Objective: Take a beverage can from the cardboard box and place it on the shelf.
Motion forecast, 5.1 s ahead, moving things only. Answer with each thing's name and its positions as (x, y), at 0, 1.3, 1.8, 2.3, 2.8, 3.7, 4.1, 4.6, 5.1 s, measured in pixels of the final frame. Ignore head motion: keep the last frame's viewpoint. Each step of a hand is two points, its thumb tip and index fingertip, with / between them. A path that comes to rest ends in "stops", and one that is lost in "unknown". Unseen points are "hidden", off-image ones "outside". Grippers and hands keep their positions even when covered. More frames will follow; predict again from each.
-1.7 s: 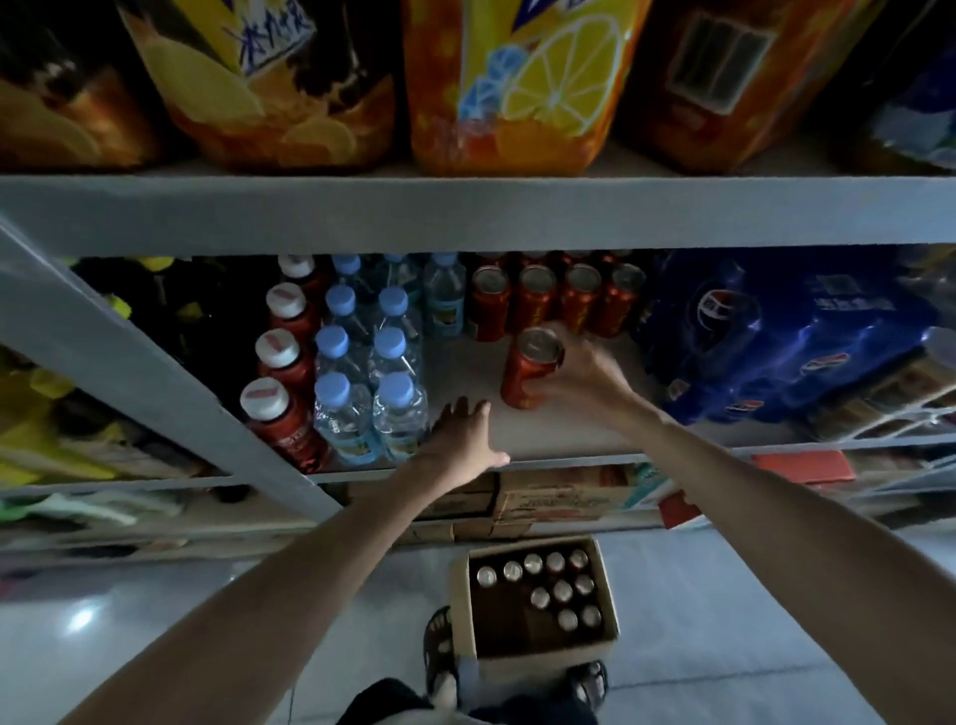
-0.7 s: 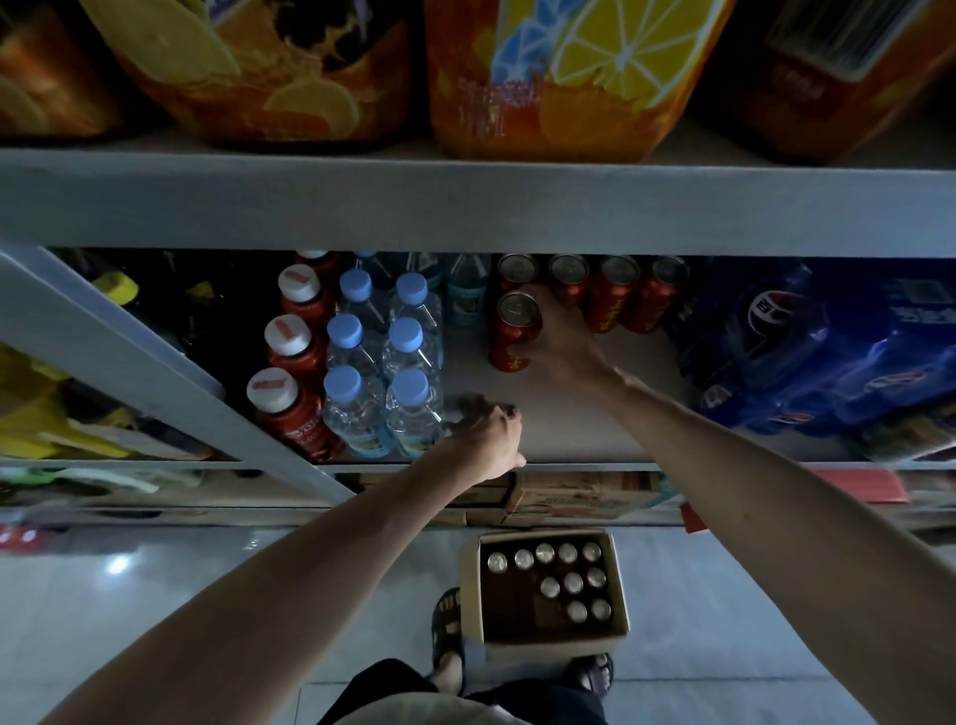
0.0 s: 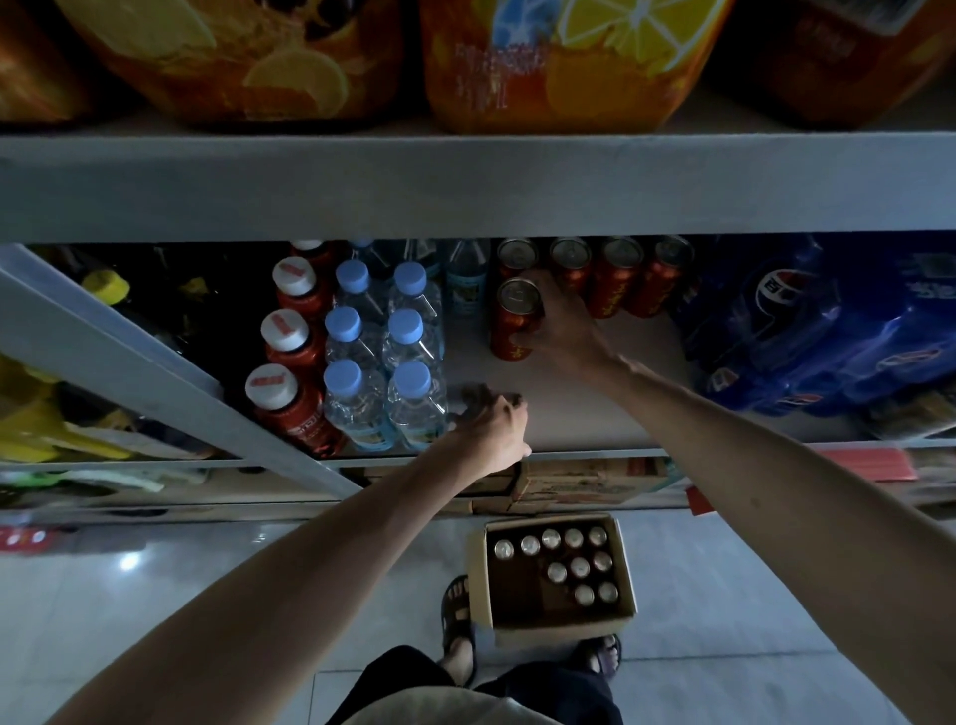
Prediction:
red beverage can: (557, 573) (557, 573) (552, 576) (547, 578) (627, 602) (696, 490) (627, 394) (585, 328) (566, 318)
left hand: (527, 450)/(506, 406) (532, 598)/(528, 583) (507, 571)/(483, 559) (512, 567)/(485, 547) (624, 635)/(625, 588) (742, 561)/(733, 518) (643, 447)/(614, 388) (565, 446)/(514, 378) (561, 447)/(512, 377)
right hand: (513, 341)/(521, 276) (599, 650)/(608, 631) unknown

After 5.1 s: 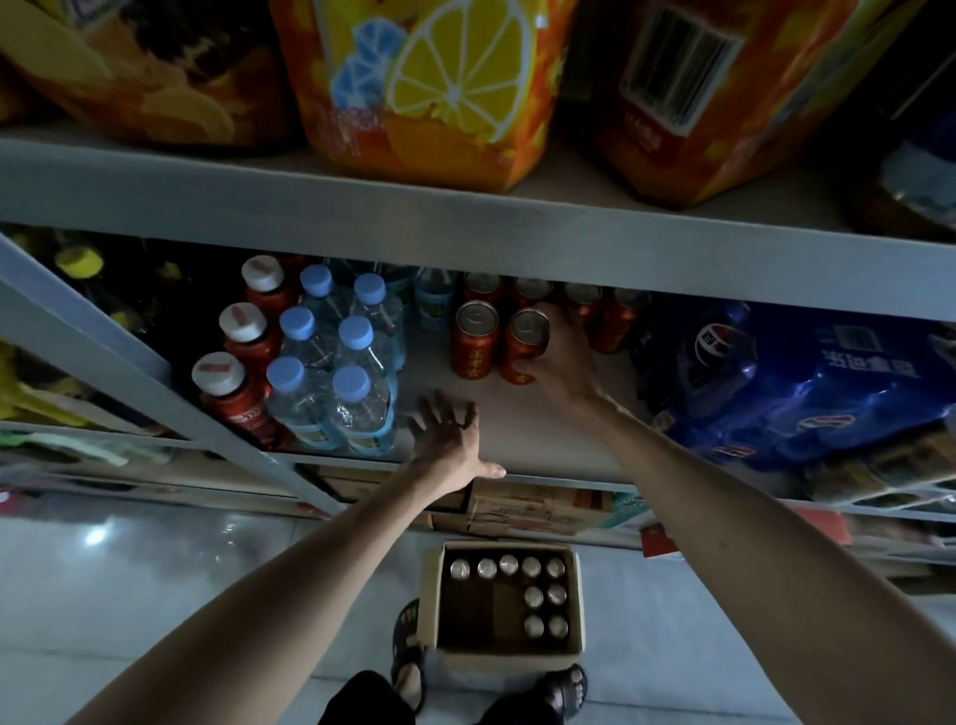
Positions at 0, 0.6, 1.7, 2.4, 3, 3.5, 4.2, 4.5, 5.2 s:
red beverage can: (533, 628) (533, 628) (533, 628) (533, 628) (534, 624) (549, 635) (775, 677) (727, 616) (594, 445)
left hand: (502, 469)/(466, 396) (502, 470)/(467, 396) (546, 500)/(566, 477) (491, 635)/(469, 617) (468, 616)/(460, 612) (524, 645)/(534, 593) outside/(754, 648) (730, 723)/(715, 624) (579, 490)/(564, 438)
right hand: (508, 368)/(527, 316) (510, 362)/(532, 311) (621, 543)/(618, 523) (546, 661)/(556, 647) (531, 631)/(538, 619) (559, 644)/(561, 639) (814, 681)/(788, 642) (774, 655)/(754, 573) (589, 455)/(603, 414)

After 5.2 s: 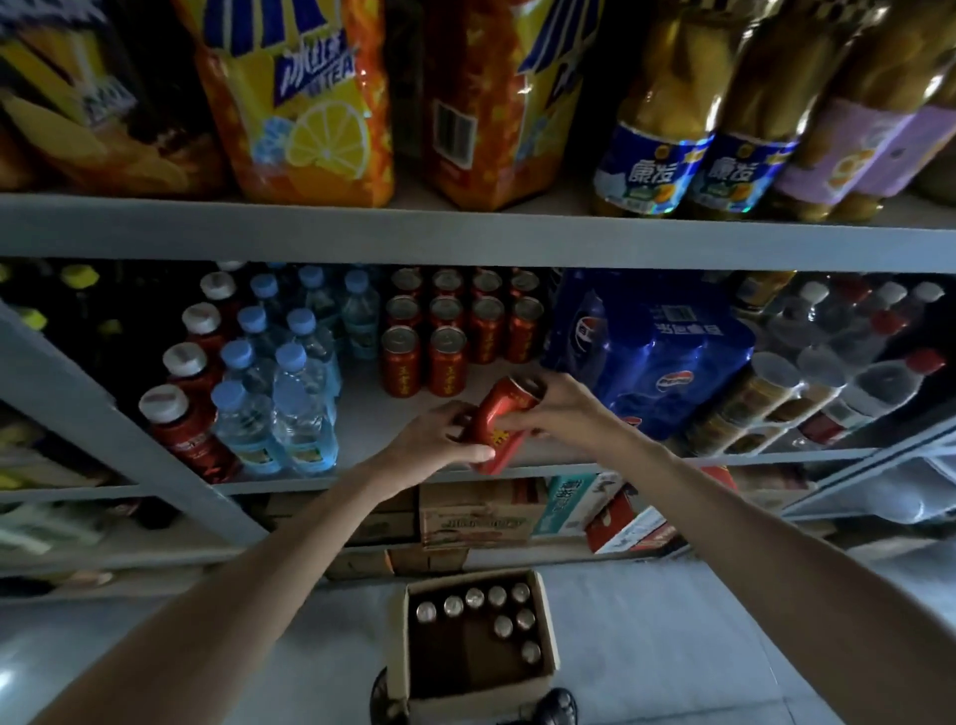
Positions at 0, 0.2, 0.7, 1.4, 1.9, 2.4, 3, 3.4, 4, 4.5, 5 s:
red beverage can: (503, 423) (511, 381) (490, 355) stops
red beverage can: (426, 613) (426, 613) (426, 613) (426, 613) (426, 613) (426, 613) (426, 613) (426, 613) (423, 621) (515, 650) (598, 595)
left hand: (492, 457)/(480, 422) (455, 458)/(426, 412) (429, 471)/(408, 429) (419, 469)/(415, 433) (419, 471)/(419, 431) (466, 558)/(467, 557) (447, 655)/(445, 652) (420, 637)/(410, 623) (408, 637)/(407, 615) (500, 672)/(506, 630) (591, 622)/(587, 594)
right hand: (494, 424)/(505, 394) (500, 397)/(511, 349) (479, 375)/(479, 318) (472, 375)/(479, 319) (486, 357)/(498, 320) (564, 569)/(558, 565) (510, 700)/(505, 687) (441, 633)/(437, 616) (416, 631)/(415, 623) (533, 638)/(528, 640) (635, 555)/(618, 561)

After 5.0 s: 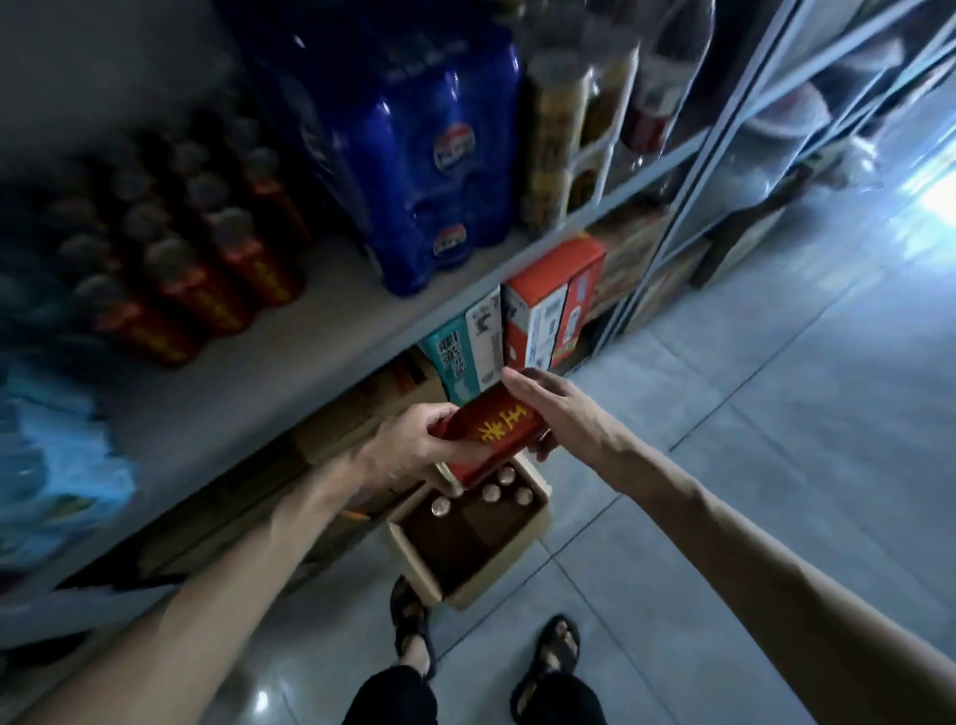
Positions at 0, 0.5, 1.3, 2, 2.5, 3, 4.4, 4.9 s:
red beverage can: (490, 433) (357, 392) (307, 259) (298, 247) (297, 243) (298, 241) hidden hidden
left hand: (487, 466)/(483, 438) (354, 431)/(367, 390) (297, 408)/(241, 361) (298, 408)/(243, 369) (300, 408)/(243, 366) (293, 408)/(238, 357) (457, 528)/(452, 532) (432, 551)/(413, 556)
right hand: (502, 371)/(495, 387) (324, 353)/(349, 322) (312, 258)/(281, 217) (309, 213)/(284, 193) (318, 230)/(290, 196) (319, 221)/(286, 188) (526, 498)/(527, 484) unknown

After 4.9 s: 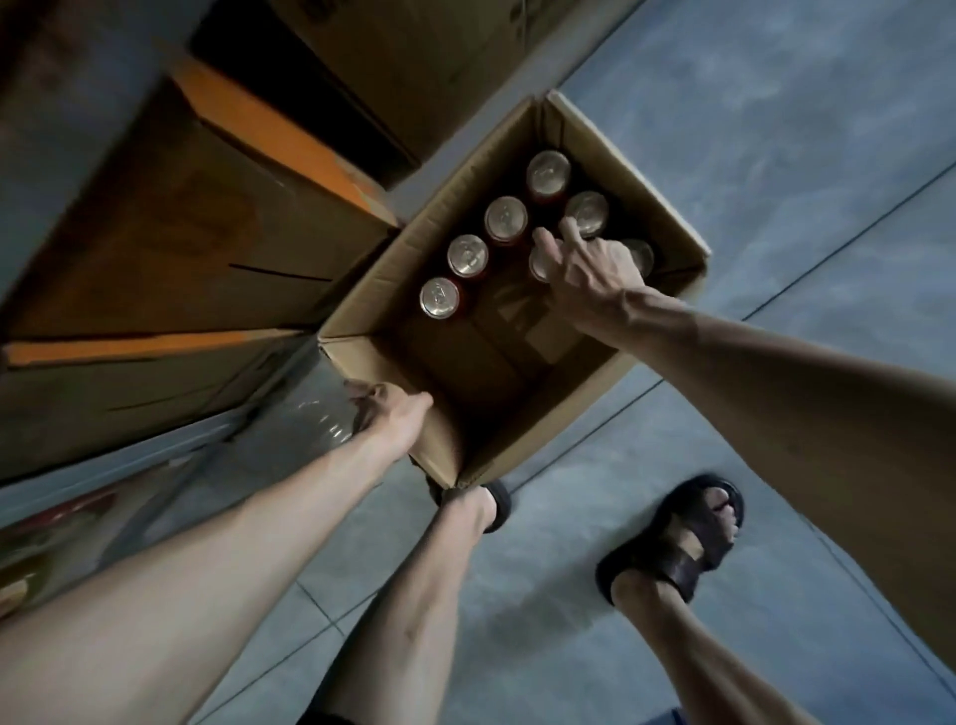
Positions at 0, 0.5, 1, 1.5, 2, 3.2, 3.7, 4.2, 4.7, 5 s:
red beverage can: (544, 265) (532, 276) (847, 41) hidden hidden hidden hidden hidden hidden hidden
left hand: (425, 398)/(391, 403) (442, 385)/(362, 388) (790, 287)/(690, 76) unknown

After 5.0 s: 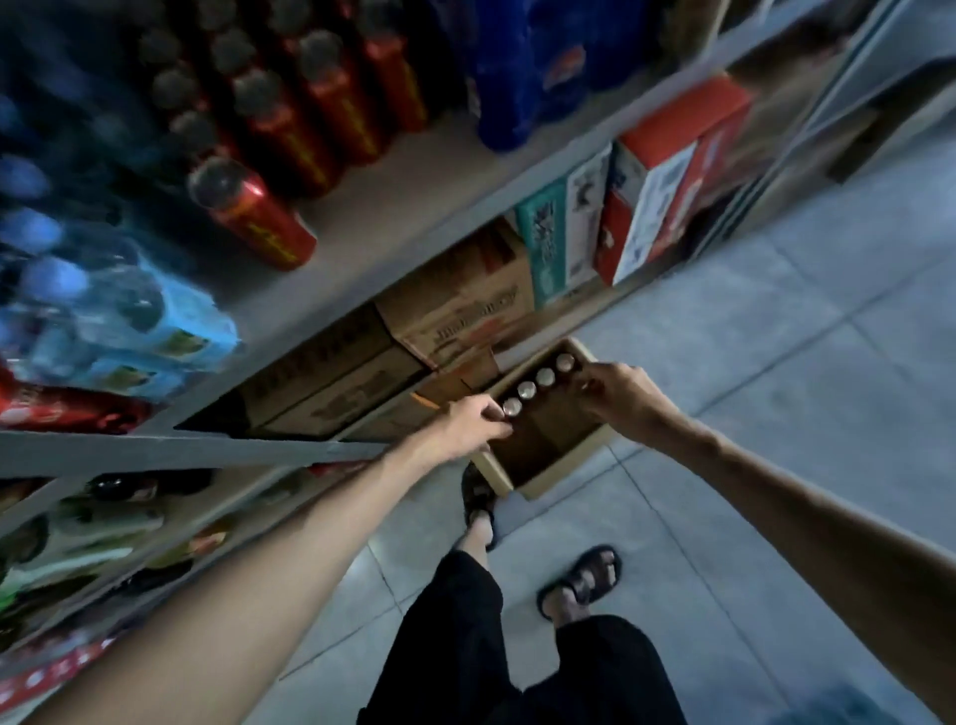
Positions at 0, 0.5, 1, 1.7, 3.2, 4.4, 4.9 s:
red beverage can: (512, 408) (512, 408) (509, 408) (525, 422) (435, 243) (295, 175) (289, 169)
left hand: (506, 428)/(499, 420) (504, 439)/(489, 435) (497, 428)/(471, 425) (506, 432)/(489, 405) (454, 313)/(440, 234) (334, 301)/(303, 271) (331, 299)/(304, 263)
right hand: (585, 398)/(576, 392) (553, 453)/(554, 435) (510, 409)/(501, 398) (530, 427)/(536, 413) (413, 217)/(414, 179) (300, 214)/(268, 126) (287, 197)/(256, 100)

